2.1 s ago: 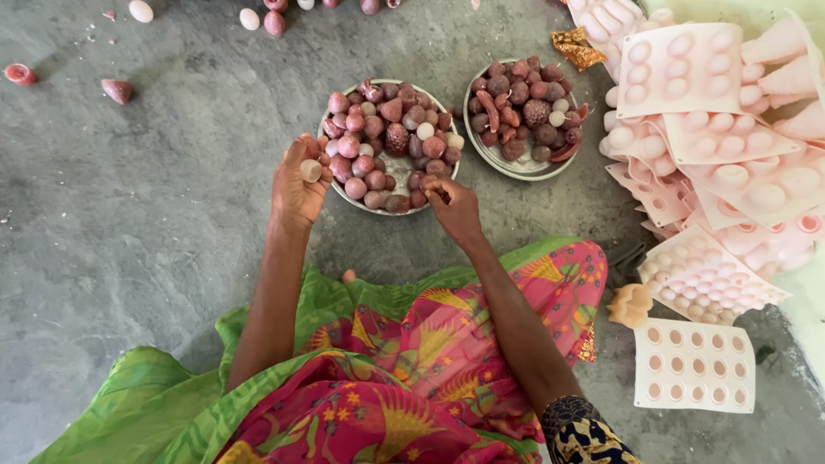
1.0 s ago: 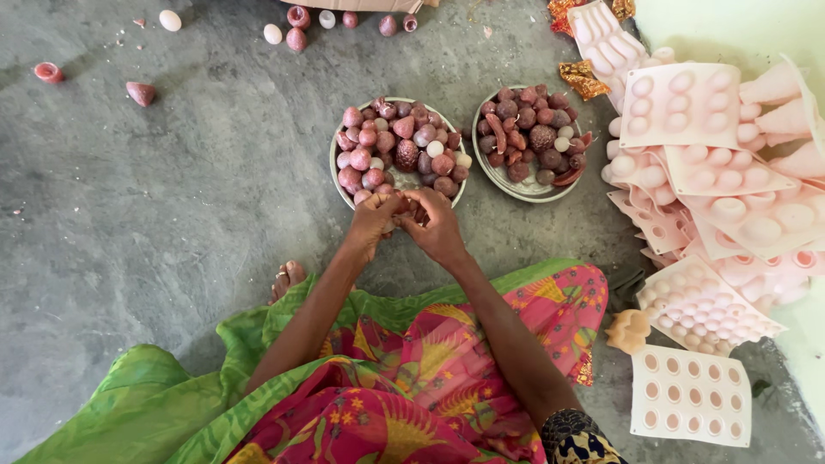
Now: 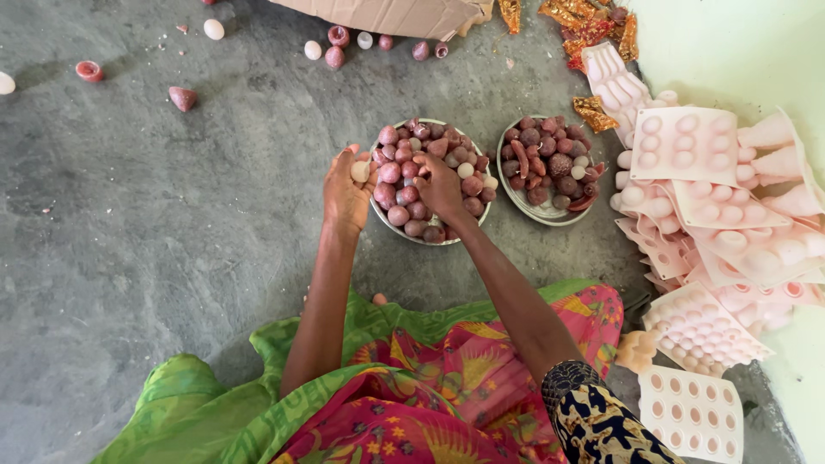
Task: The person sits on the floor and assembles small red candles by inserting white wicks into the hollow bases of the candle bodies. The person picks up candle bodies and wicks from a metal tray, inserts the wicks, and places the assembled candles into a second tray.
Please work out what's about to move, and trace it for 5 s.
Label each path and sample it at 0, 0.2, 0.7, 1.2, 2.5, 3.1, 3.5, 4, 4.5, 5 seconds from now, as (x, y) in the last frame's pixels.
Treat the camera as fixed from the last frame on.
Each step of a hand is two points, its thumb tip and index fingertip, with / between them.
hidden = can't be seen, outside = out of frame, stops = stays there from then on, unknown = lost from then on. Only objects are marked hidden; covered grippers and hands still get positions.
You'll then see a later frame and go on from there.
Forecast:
white dome candle: (361, 171) (362, 170) (374, 169) (419, 168) (391, 171) stops
white round candle: (312, 50) (312, 50) (312, 50) (312, 50) (312, 50) (312, 50) (312, 50) (305, 45) (301, 152) (296, 253)
pink egg-shaped candle: (335, 57) (335, 57) (335, 57) (335, 57) (335, 57) (335, 57) (335, 57) (324, 58) (314, 144) (304, 233)
small red candle cup: (385, 41) (385, 41) (385, 41) (385, 41) (385, 41) (385, 41) (380, 20) (368, 74) (356, 132) (342, 195)
mauve cone candle: (420, 50) (420, 50) (420, 50) (420, 50) (420, 50) (407, 41) hidden hidden hidden (320, 225)
small dark hollow candle: (441, 50) (441, 50) (441, 50) (441, 50) (441, 50) (419, 30) hidden hidden hidden hidden
left hand: (347, 152)/(354, 147) (350, 152)/(357, 146) (354, 151)/(367, 144) (331, 135)/(344, 128) (275, 155)/(242, 142) (275, 163)/(240, 146) (273, 159)/(239, 140) (278, 159)/(242, 138) (270, 162)/(253, 152) (286, 194)/(274, 183)
right hand: (414, 181)/(415, 158) (418, 181)/(414, 158) (409, 170)/(411, 150) (417, 178)/(411, 154) (431, 149)/(428, 143) (398, 46)/(414, 32) (373, 26)/(389, 16) (302, 34)/(317, 26) (288, 171)/(297, 155) (333, 256)/(329, 215)

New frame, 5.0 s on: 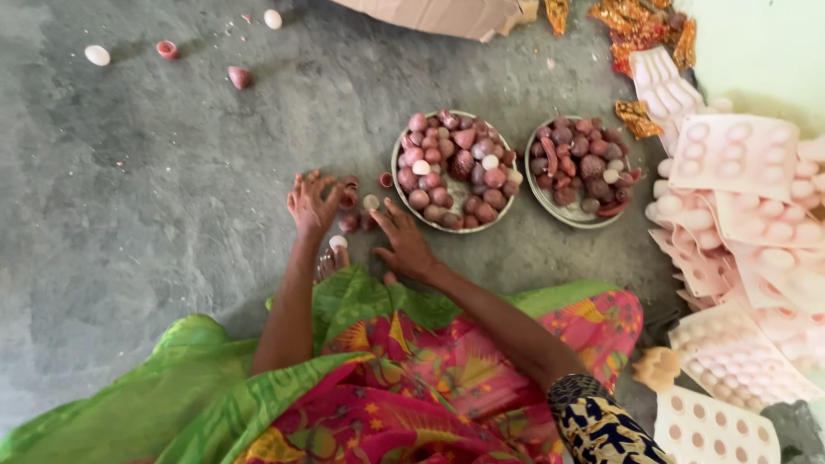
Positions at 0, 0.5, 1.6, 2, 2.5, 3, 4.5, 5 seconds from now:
hollow red candle body: (347, 200) (353, 207) (354, 212) (356, 213) (357, 213) (358, 213) (365, 211) (367, 213)
mauve cone candle: (367, 222) (396, 241) stops
small dark hollow candle: hidden (402, 254) (550, 217) (542, 219) (536, 219) (534, 220) hidden hidden
left hand: (339, 191)/(329, 180) (366, 208)/(362, 193) (367, 215)/(357, 201) (369, 215)/(360, 200) (370, 216)/(360, 202) (371, 215)/(361, 201) (379, 214)/(368, 205) (381, 217)/(371, 208)
right hand: (376, 252)/(376, 212) (392, 266)/(388, 239) (526, 221)/(537, 205) (524, 222)/(529, 207) (516, 222)/(525, 206) (512, 221)/(524, 206) (532, 173)/(532, 168) (527, 176)/(530, 168)

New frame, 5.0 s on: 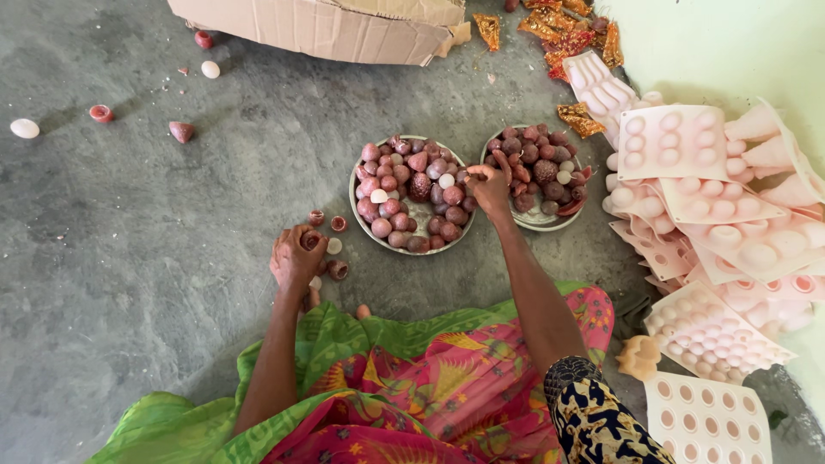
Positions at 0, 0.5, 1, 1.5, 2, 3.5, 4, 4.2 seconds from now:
hollow red candle body: (309, 240) (284, 225) (368, 215) (409, 217) (444, 223) (434, 239) (436, 177) (417, 153)
left hand: (325, 241)/(313, 234) (297, 216)/(296, 210) (359, 215)/(366, 199) (348, 209)/(353, 192) (323, 216)/(316, 205) (358, 243)/(353, 227) (362, 244)/(352, 239) (365, 242)/(355, 239)
right hand: (466, 179)/(468, 171) (475, 179)/(478, 168) (384, 232)/(387, 205) (405, 232)/(415, 207) (441, 239)/(453, 213) (433, 257)/(434, 226) (433, 190)/(441, 166) (417, 160)/(416, 139)

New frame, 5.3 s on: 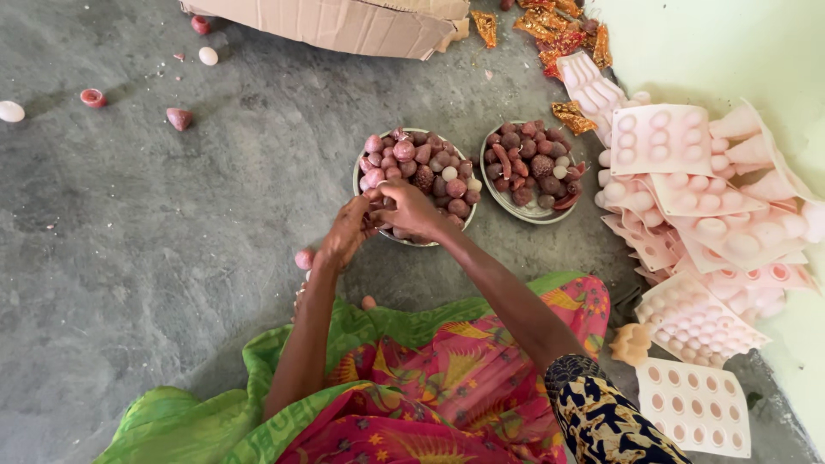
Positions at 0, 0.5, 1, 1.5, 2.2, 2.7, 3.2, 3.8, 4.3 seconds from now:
left hand: (363, 198)/(381, 197) (375, 196)/(387, 196) (339, 187)/(346, 180) (333, 182)/(338, 177) (370, 187)/(380, 182) (343, 195)/(346, 186) (354, 200)/(355, 193) (329, 183)/(331, 173) (333, 191)/(336, 184)
right hand: (372, 217)/(369, 196) (422, 188)/(409, 195) (436, 199)/(428, 191) (397, 209)/(389, 192) (379, 218)/(382, 193) (465, 198)/(473, 189) (482, 254)/(497, 237) (475, 239)/(481, 224) (461, 205)/(464, 189)

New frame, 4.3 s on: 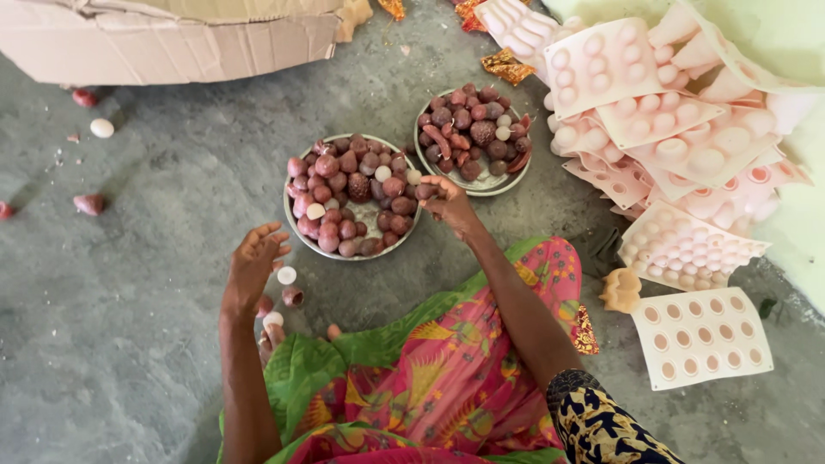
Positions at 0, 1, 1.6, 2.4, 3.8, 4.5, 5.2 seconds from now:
left hand: (275, 236)/(279, 225) (277, 230)/(281, 221) (285, 237)/(288, 227) (274, 234)/(275, 223) (281, 236)/(279, 223) (304, 295)/(268, 264) (354, 306)/(344, 285)
right hand: (423, 201)/(422, 181) (418, 208)/(415, 200) (419, 197)/(423, 178) (433, 207)/(429, 194) (371, 236)/(366, 219) (380, 230)/(376, 219) (400, 220)/(396, 213)

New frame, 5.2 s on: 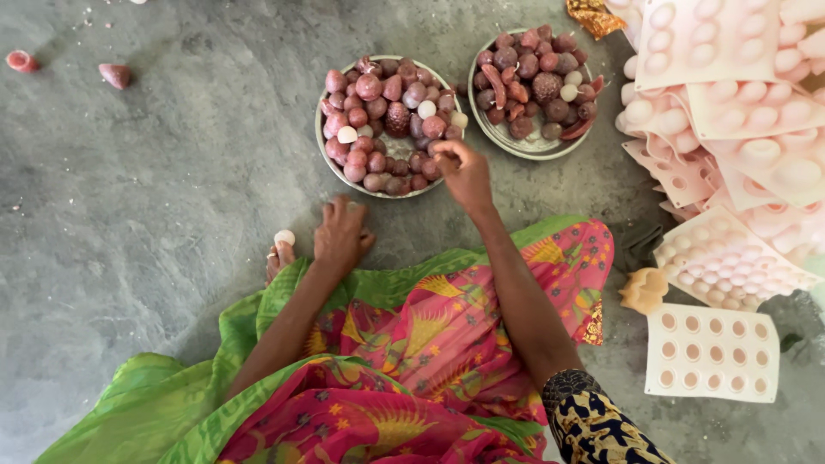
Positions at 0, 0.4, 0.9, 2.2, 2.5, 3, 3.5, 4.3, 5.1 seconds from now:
translucent white candle: hidden hidden hidden (382, 200) (382, 200) (467, 140) (439, 147) (386, 169) (388, 166)
pink egg-shaped candle: hidden hidden (354, 201) (414, 164) (414, 167) (414, 167) (414, 167) hidden hidden
mauve cone candle: hidden hidden (367, 212) (373, 218) (372, 214) (371, 208) (377, 209) (359, 197) (419, 165)
left hand: (370, 235)/(365, 211) (367, 219)/(354, 202) (337, 185)/(361, 193) (372, 191)/(378, 200) (370, 190)/(377, 195) (365, 192)/(373, 190) (372, 193)/(381, 190) (354, 180)/(360, 175) (359, 169)/(379, 165)
right hand: (437, 156)/(435, 148) (410, 181)/(409, 171) (368, 229)/(371, 197) (399, 178)/(413, 153) (374, 215)/(374, 185) (459, 149)/(469, 130) (440, 164)/(447, 138) (388, 179)/(388, 158) (412, 173)/(414, 152)

